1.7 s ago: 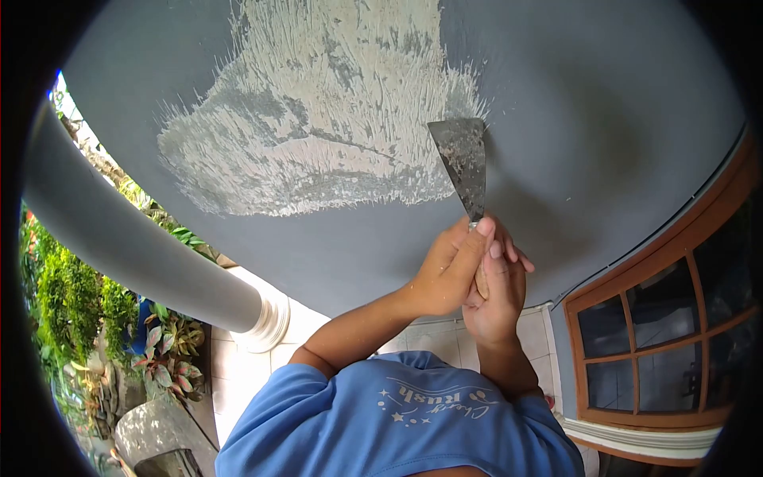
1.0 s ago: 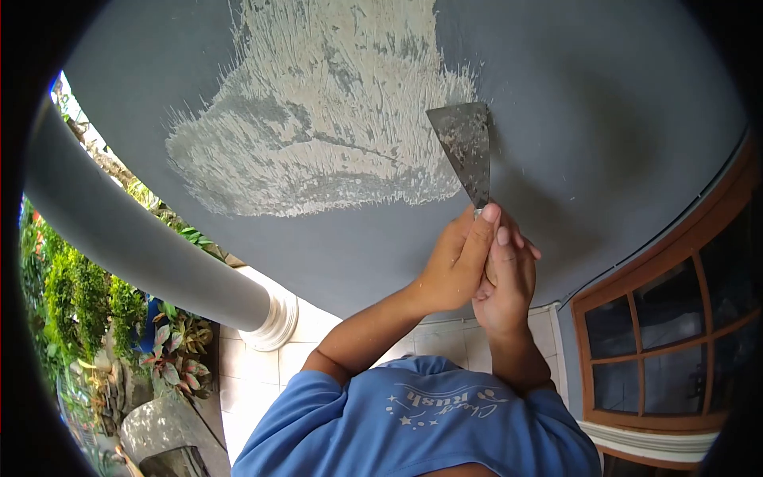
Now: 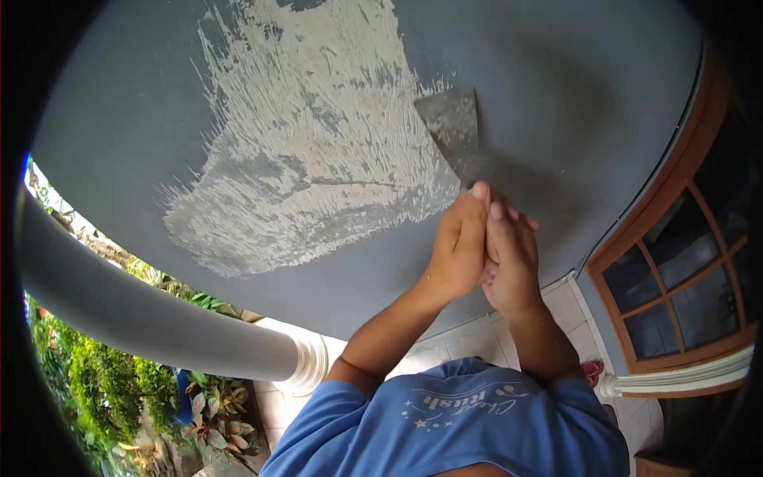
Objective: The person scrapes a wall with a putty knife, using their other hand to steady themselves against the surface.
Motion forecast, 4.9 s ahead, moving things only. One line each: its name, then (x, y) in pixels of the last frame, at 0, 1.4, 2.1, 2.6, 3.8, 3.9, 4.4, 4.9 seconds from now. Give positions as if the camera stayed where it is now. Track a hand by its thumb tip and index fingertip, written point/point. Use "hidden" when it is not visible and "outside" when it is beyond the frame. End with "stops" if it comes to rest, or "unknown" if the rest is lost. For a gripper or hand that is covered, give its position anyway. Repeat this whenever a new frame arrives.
metal putty knife with wooden handle: (461, 160) (494, 191) (468, 169) (478, 197) (481, 193) (476, 198) (488, 201) (483, 198)
left hand: (478, 190)/(505, 220) (522, 214)/(544, 240) (495, 194)/(521, 220) (498, 209)/(525, 232) (510, 215)/(533, 243) (509, 218)/(529, 249) (516, 222)/(534, 254) (510, 214)/(527, 250)
right hand: (501, 204)/(467, 217) (542, 230)/(509, 230) (507, 205)/(476, 218) (517, 230)/(489, 232) (525, 239)/(496, 233) (518, 237)/(487, 222) (526, 240)/(504, 256) (523, 243)/(504, 261)

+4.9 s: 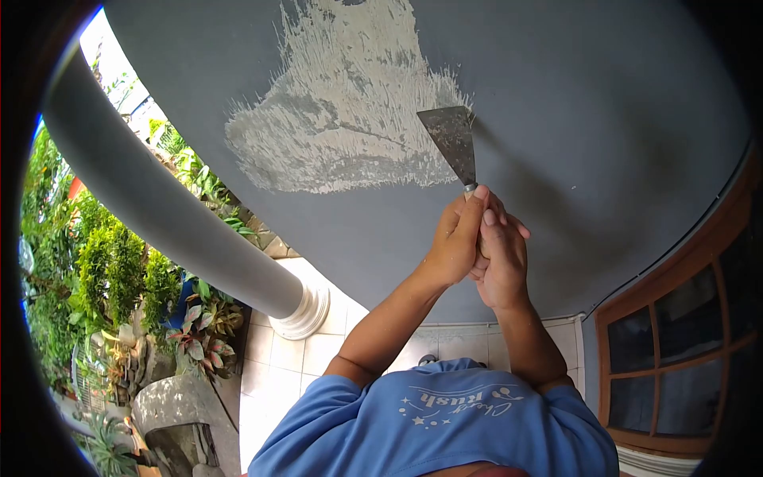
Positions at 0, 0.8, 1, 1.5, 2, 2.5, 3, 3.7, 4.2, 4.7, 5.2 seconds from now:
metal putty knife with wooden handle: (463, 166) (465, 161) (468, 165) (460, 152) (452, 146) (452, 151) (458, 162) (453, 148) (456, 144) (450, 152) (453, 151)
left hand: (480, 184)/(493, 223) (484, 183)/(499, 222) (488, 184)/(501, 223) (476, 173)/(492, 210) (464, 165)/(484, 203) (470, 168)/(488, 210) (471, 177)/(488, 219) (469, 167)/(485, 206) (471, 164)/(488, 204) (464, 174)/(484, 208) (466, 171)/(483, 209)
right hand: (491, 215)/(471, 227) (496, 213)/(469, 219) (493, 214)/(470, 205) (489, 193)/(470, 210) (475, 198)/(454, 203) (485, 199)/(457, 179) (485, 213)/(458, 207) (484, 188)/(457, 199) (488, 194)/(462, 213) (480, 196)/(454, 210) (479, 200)/(458, 218)

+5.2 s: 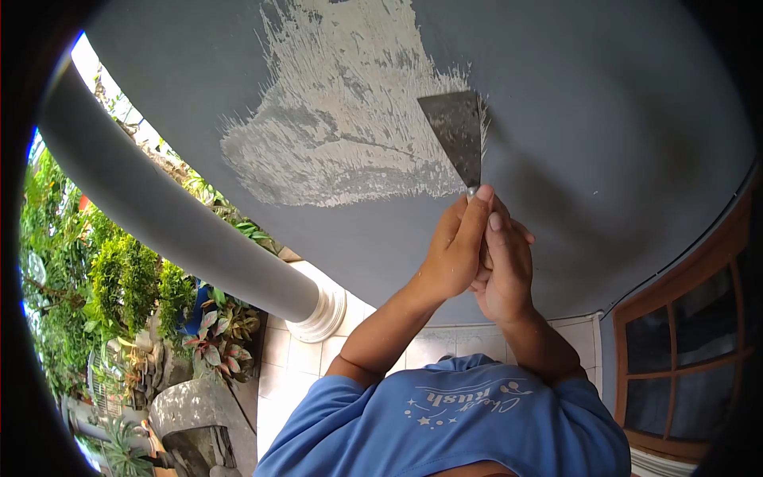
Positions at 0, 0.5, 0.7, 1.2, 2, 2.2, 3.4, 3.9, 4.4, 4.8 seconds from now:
metal putty knife with wooden handle: (466, 163) (464, 176) (458, 141) (446, 170) (425, 168) (430, 151) (467, 167) (433, 169) (447, 175) (435, 182)
left hand: (482, 187)/(501, 228) (476, 197)/(496, 231) (471, 165)/(495, 207) (462, 192)/(490, 226) (433, 191)/(445, 208) (437, 173)/(451, 196) (500, 203)/(500, 205) (452, 198)/(444, 209) (467, 203)/(472, 227) (459, 198)/(462, 231)
right hand: (496, 218)/(474, 239) (493, 218)/(474, 238) (494, 193)/(475, 223) (482, 197)/(453, 187) (473, 23)/outside (474, 41)/outside unknown

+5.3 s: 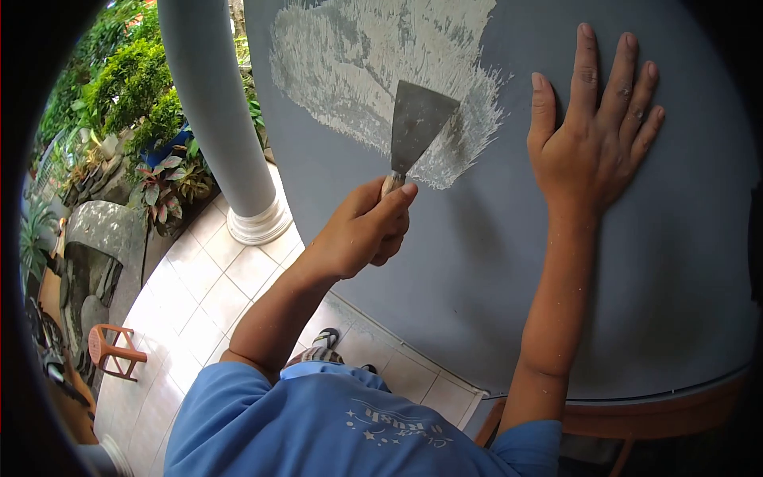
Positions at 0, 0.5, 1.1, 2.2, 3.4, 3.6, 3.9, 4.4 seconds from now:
metal putty knife with wooden handle: (405, 151) (416, 131) (430, 120) (454, 131) (429, 142) (406, 187) (404, 193) (416, 176)
left hand: (413, 182)/(394, 211) (426, 164)/(410, 194) (430, 156)/(415, 181) (452, 171)/(434, 193) (427, 171)/(416, 199) (404, 213)/(393, 235) (409, 211)/(396, 233) (415, 201)/(402, 223)

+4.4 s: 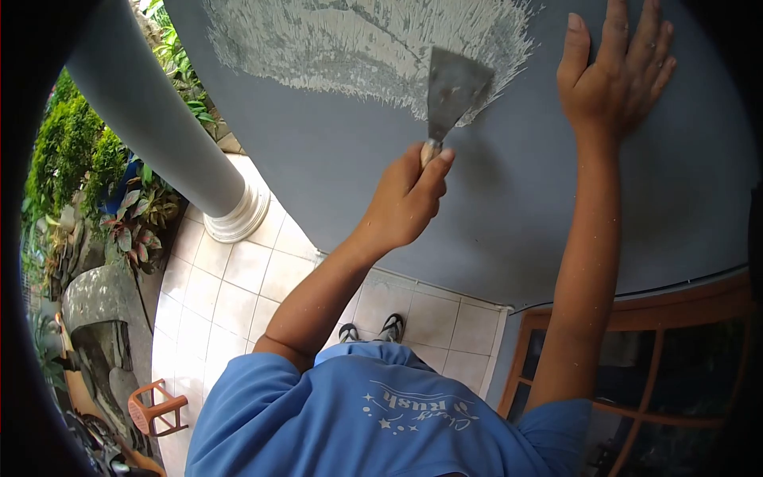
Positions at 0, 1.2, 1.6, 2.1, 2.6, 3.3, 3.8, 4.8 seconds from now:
metal putty knife with wooden handle: (441, 119) (492, 170) (485, 116) (506, 145) (511, 140) (483, 114) (430, 111) (426, 153)
left hand: (450, 147)/(437, 174) (507, 191)/(507, 220) (508, 135)/(499, 168) (538, 167)/(526, 198) (540, 162)/(527, 191) (521, 142)/(509, 177) (457, 135)/(441, 165) (438, 175)/(424, 196)

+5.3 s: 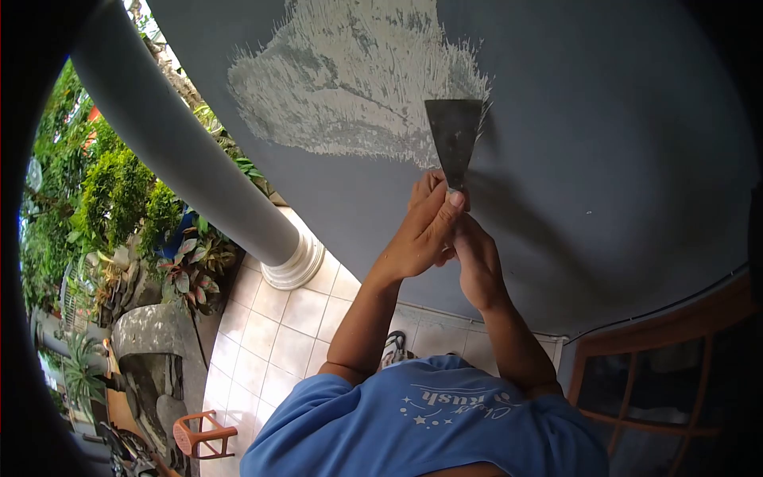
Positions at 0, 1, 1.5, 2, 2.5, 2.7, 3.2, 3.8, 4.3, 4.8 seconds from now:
metal putty knife with wooden handle: (454, 165) (439, 212) (453, 197) (439, 214) (443, 211) (435, 216) (446, 201) (444, 208) (461, 185) (464, 184)
left hand: (460, 197)/(462, 197) (446, 241)/(450, 260) (459, 222)/(461, 244) (448, 231)/(452, 253) (449, 233)/(453, 254) (452, 253)/(455, 257) (459, 235)/(458, 247) (457, 242)/(456, 250) (476, 222)/(477, 233) (474, 220)/(475, 236)
right hand: (457, 224)/(438, 223) (447, 246)/(427, 244) (465, 237)/(441, 219) (451, 246)/(433, 233) (455, 245)/(432, 232) (452, 250)/(431, 234) (457, 245)/(435, 229) (458, 242)/(438, 227) (481, 228)/(455, 212) (481, 226)/(450, 223)

